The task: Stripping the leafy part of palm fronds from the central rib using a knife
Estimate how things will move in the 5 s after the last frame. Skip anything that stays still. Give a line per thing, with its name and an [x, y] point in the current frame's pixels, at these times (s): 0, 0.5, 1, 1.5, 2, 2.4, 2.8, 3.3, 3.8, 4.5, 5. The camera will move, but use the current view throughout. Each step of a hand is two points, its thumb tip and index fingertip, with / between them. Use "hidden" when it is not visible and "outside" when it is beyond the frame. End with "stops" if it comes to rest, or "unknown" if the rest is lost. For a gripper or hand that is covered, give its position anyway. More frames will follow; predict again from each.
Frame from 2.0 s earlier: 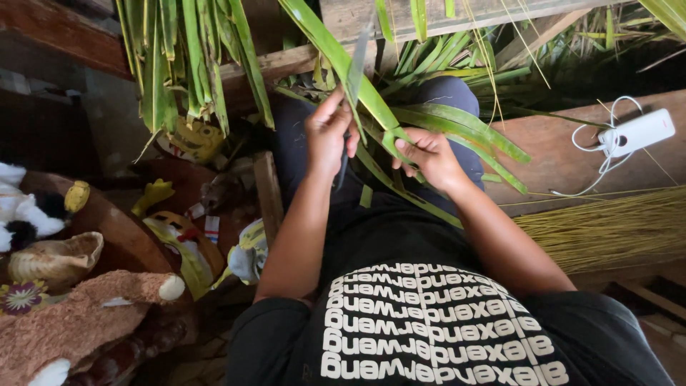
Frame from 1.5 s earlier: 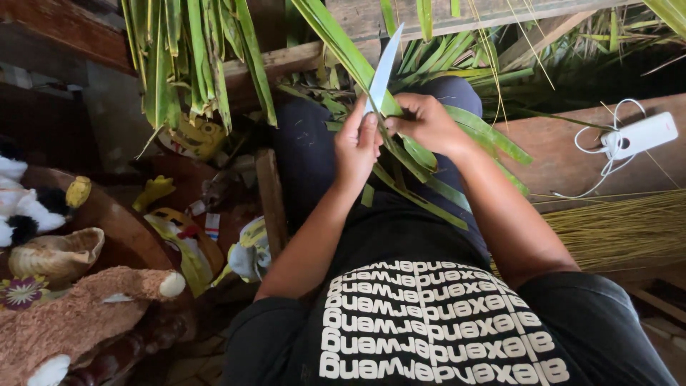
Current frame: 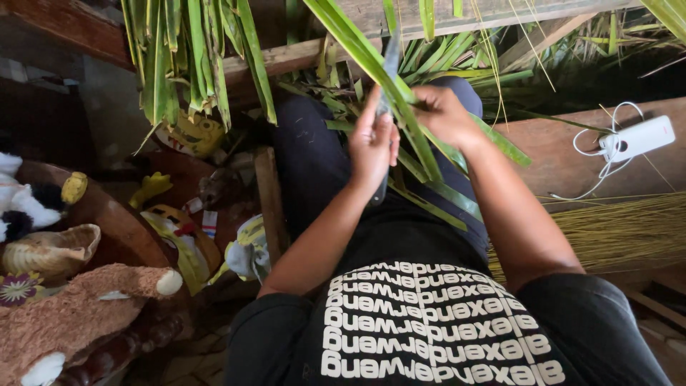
black-handled knife: [385, 109] [388, 112] [369, 111] [384, 119] [372, 119] [365, 122] [375, 122] [357, 116] [380, 122] [374, 119] [357, 121]
long green palm leaflet: [392, 90] [390, 92] [380, 95] [379, 102] [374, 102] [367, 103] [373, 106] [373, 107] [377, 106] [376, 107] [378, 114]
left hand: [386, 115]/[377, 85] [391, 119]/[377, 92] [369, 112]/[355, 89] [386, 125]/[370, 103] [372, 121]/[355, 101] [366, 123]/[349, 105] [375, 128]/[359, 110] [356, 123]/[344, 107] [382, 126]/[369, 108] [375, 123]/[361, 106] [357, 127]/[345, 113]
right hand: [411, 114]/[400, 108] [406, 115]/[392, 102] [411, 122]/[403, 120] [399, 118]/[382, 109] [401, 124]/[390, 119] [400, 115]/[388, 111] [392, 118]/[378, 112] [417, 123]/[404, 117] [399, 113]/[385, 109] [392, 112]/[384, 111] [408, 125]/[405, 124]

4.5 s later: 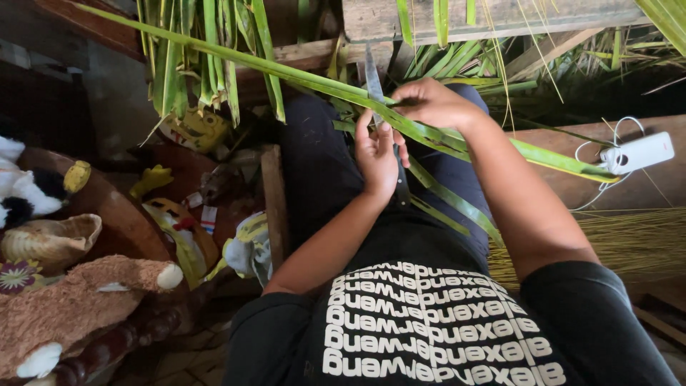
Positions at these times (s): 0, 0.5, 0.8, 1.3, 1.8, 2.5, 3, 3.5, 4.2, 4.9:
black-handled knife: [382, 121] [365, 122] [385, 129] [359, 123] [373, 126] [355, 119] [348, 120] [362, 126] [364, 129] [370, 158]
long green palm leaflet: [384, 109] [385, 116] [384, 117] [384, 121] [379, 120] [386, 121] [386, 126] [390, 126] [394, 120] [423, 126]
left hand: [382, 125]/[369, 108] [364, 128]/[353, 114] [385, 134]/[372, 118] [358, 128]/[346, 115] [372, 131]/[361, 117] [354, 125]/[345, 114] [347, 124]/[333, 107] [363, 131]/[346, 99] [367, 137]/[350, 108] [376, 163]/[347, 129]
right hand: [399, 114]/[392, 113] [415, 128]/[412, 127] [401, 126]/[399, 127] [420, 135]/[418, 134] [392, 125]/[385, 125] [390, 121]/[383, 119] [378, 121]/[372, 119] [371, 110]/[363, 109] [369, 113]/[369, 113] [376, 108]/[368, 112]

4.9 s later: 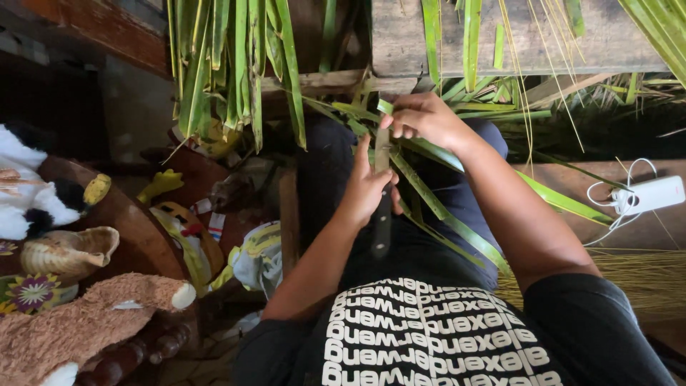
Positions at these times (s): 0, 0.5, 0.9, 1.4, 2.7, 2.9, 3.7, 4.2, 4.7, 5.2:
black-handled knife: [383, 166] [365, 172] [381, 130] [384, 141] [415, 153] [414, 151] [406, 140] [402, 134] [382, 123] [392, 128]
long green palm leaflet: [439, 139] [446, 130] [444, 150] [416, 129] [416, 116] [416, 120] [416, 123] [409, 125] [405, 127] [411, 127]
left hand: [389, 172]/[363, 136] [362, 181]/[352, 126] [382, 138]/[376, 106] [389, 141]/[387, 117] [414, 164]/[413, 121] [411, 160]/[410, 120] [405, 147]/[401, 113] [402, 141]/[395, 113] [384, 130]/[378, 101] [394, 135]/[384, 107]
right hand: [395, 117]/[386, 121] [403, 103]/[398, 97] [399, 132]/[396, 127] [420, 145]/[420, 150] [432, 135]/[423, 130] [431, 134]/[424, 131] [425, 137]/[423, 123] [425, 137]/[421, 126] [419, 150]/[413, 130] [421, 133]/[418, 135]

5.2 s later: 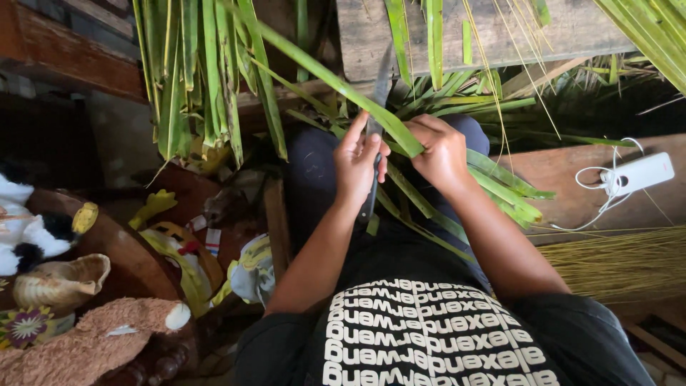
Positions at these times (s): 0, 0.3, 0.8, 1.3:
black-handled knife: [374, 129] [361, 123] [373, 129] [371, 129]
left hand: [376, 136]/[363, 109] [364, 130]/[352, 107] [375, 141]/[365, 117] [374, 136]/[364, 112]
right hand: [402, 132]/[399, 134] [411, 142]/[407, 140] [396, 126]/[387, 117] [393, 130]/[384, 128]

